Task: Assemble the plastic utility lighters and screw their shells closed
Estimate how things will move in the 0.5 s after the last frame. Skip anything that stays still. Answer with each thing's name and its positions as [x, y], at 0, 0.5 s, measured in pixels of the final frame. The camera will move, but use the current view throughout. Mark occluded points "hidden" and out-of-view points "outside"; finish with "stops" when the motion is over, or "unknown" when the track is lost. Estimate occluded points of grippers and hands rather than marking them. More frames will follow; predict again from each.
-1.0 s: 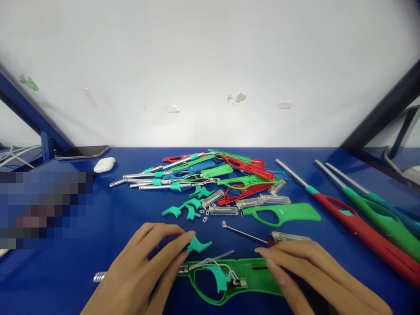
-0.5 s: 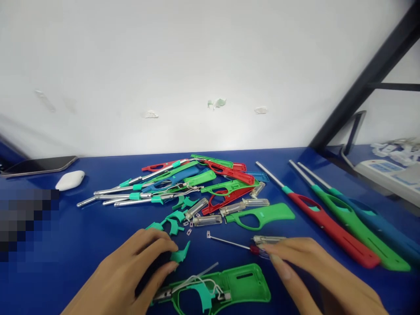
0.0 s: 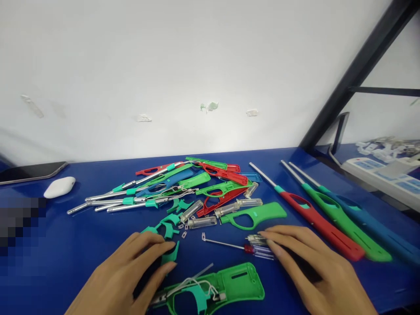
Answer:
teal plastic trigger piece: [165, 258] [152, 255]

